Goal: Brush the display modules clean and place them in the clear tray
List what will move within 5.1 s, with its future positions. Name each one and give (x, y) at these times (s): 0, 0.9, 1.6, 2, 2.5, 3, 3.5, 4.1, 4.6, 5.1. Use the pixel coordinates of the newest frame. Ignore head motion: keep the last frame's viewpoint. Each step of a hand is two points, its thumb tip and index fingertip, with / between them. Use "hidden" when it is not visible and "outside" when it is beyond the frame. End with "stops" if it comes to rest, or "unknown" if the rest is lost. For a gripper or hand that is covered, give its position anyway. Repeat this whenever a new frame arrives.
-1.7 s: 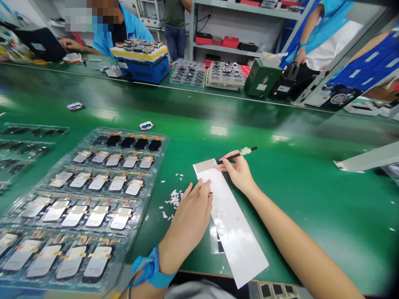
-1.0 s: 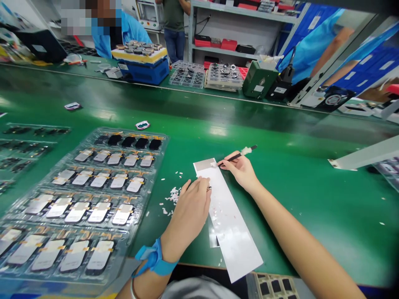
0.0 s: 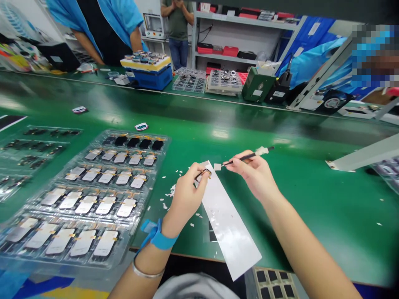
black tweezers with taped grip: (248, 156) (257, 191) (255, 190) (256, 191) (256, 195) (275, 205) (260, 175) (256, 179) (254, 179) (258, 181)
small display module with flex cable: (203, 174) (209, 192) (208, 192) (208, 192) (207, 191) (199, 186) (156, 225) (109, 138) hidden hidden
small gray square sticker: (218, 167) (212, 195) (212, 196) (212, 194) (210, 193) hidden hidden hidden hidden hidden
left hand: (207, 173)/(208, 175) (207, 185)/(209, 190) (207, 186)/(209, 190) (209, 186)/(208, 190) (214, 184)/(207, 189) (207, 181)/(198, 185) (162, 220)/(163, 218) (111, 135)/(106, 133) (118, 145)/(115, 139) (117, 138)/(114, 133)
right hand: (233, 161)/(236, 160) (234, 189)/(240, 190) (233, 189)/(239, 190) (233, 189)/(238, 190) (231, 192)/(236, 193) (243, 196)/(249, 199) (237, 173)/(242, 174) (232, 179)/(234, 180) stops

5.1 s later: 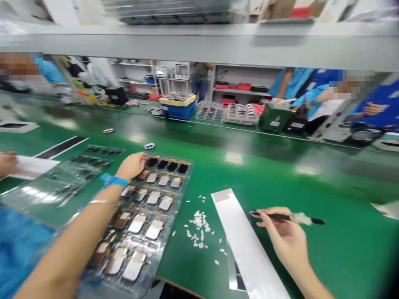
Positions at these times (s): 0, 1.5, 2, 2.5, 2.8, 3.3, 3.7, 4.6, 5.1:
black tweezers with taped grip: (287, 218) (285, 216) (282, 216) (284, 215) (289, 216) (287, 215) (287, 215) (287, 217) (279, 215)

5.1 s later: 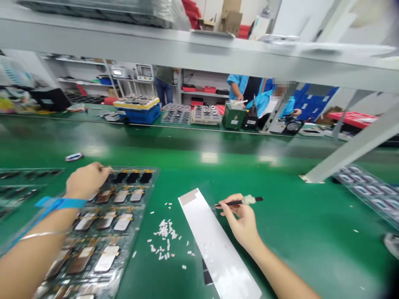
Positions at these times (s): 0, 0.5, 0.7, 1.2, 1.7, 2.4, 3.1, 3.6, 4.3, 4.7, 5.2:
black tweezers with taped grip: (238, 203) (225, 268) (207, 262) (204, 270) (200, 270) (199, 232) (213, 222) (214, 227) (216, 207) (210, 181) (210, 182)
small display module with flex cable: (109, 177) (157, 217) (185, 241) (182, 240) (183, 242) (168, 235) (181, 245) (183, 245) (183, 241) (197, 228) (196, 220)
right hand: (222, 202)/(223, 205) (204, 241)/(199, 232) (196, 234)/(192, 234) (194, 236)/(190, 234) (195, 234)/(188, 231) (195, 231)/(186, 231) (185, 242)/(194, 242) (188, 234)/(192, 241) (203, 214)/(201, 227) (198, 186)/(204, 188) (197, 188)/(203, 186)

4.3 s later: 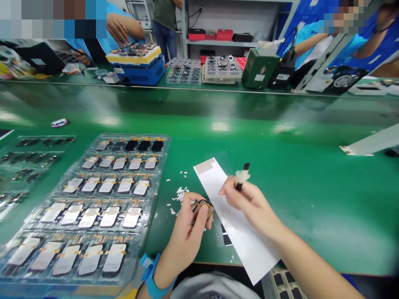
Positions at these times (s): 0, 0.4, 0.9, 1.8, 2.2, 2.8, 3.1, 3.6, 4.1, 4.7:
black tweezers with taped grip: (241, 180) (230, 151) (229, 152) (274, 197) (269, 198) (264, 202) (264, 202) (265, 207) (280, 191) (264, 177)
small display module with flex cable: (201, 208) (214, 197) (213, 189) (213, 203) (211, 201) (211, 202) (210, 201) (209, 203) (210, 203) (213, 206)
small gray square sticker: (211, 165) (211, 165) (211, 165) (220, 196) (216, 198) (213, 201) stops
left hand: (204, 204)/(204, 208) (217, 199)/(219, 196) (213, 190)/(216, 183) (219, 200)/(214, 199) (215, 196)/(209, 195) (206, 195)/(208, 196) (206, 195)/(207, 197) (207, 194)/(207, 197) (215, 197)/(207, 196) (218, 207)/(211, 196)
right hand: (225, 187)/(222, 199) (216, 156)/(221, 158) (214, 158)/(220, 156) (246, 193)/(256, 193) (244, 195)/(252, 195) (237, 197)/(246, 199) (236, 198)/(245, 200) (236, 200)/(245, 203) (251, 185)/(259, 185) (242, 177)/(244, 176)

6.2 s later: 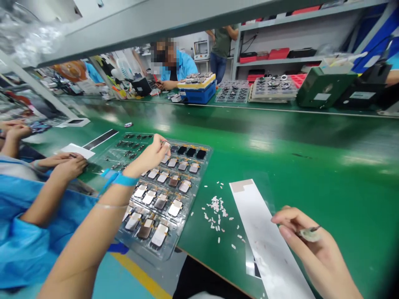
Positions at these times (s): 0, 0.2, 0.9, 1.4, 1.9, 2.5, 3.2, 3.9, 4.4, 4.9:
black tweezers with taped grip: (304, 233) (298, 226) (290, 226) (287, 227) (289, 226) (289, 227) (287, 224) (273, 216) (284, 219) (285, 220)
small display module with flex cable: (165, 146) (169, 147) (172, 149) hidden hidden (174, 149) stops
left hand: (172, 147)/(170, 146) (174, 145)/(172, 144) (174, 151)/(173, 147) (178, 150)/(176, 146) (180, 129)/(180, 134) (172, 145)/(170, 142) (178, 147)/(176, 146) unknown
right hand: (277, 227)/(274, 226) (275, 221)/(272, 221) (269, 219)/(268, 224) (268, 220)/(265, 227) (267, 221)/(265, 227) (267, 222)/(264, 229) (266, 218)/(263, 228) (249, 218)/(256, 213) (265, 213)/(265, 222) (267, 214)/(266, 225)

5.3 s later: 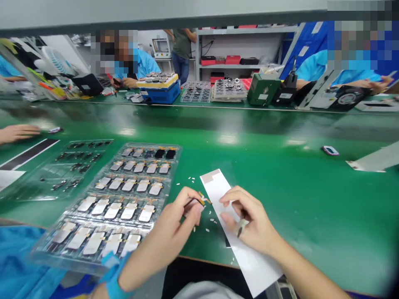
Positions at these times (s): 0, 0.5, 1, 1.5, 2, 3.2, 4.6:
black tweezers with taped grip: (241, 224) (229, 217) (227, 219) (227, 195) (235, 196) (240, 195) (229, 165)
small display module with flex cable: (194, 203) (209, 198) (212, 202) (193, 196) (202, 204) (211, 209) (215, 196)
left hand: (199, 206)/(201, 206) (216, 196)/(220, 198) (218, 201)/(222, 202) (195, 190)/(193, 191) (206, 198)/(203, 200) (214, 207)/(212, 211) (216, 196)/(218, 188)
right hand: (221, 213)/(219, 205) (223, 196)/(218, 195) (224, 197)/(220, 198) (221, 200)/(215, 202) (219, 200)/(214, 199) (217, 202)/(222, 212) (218, 167)/(221, 169)

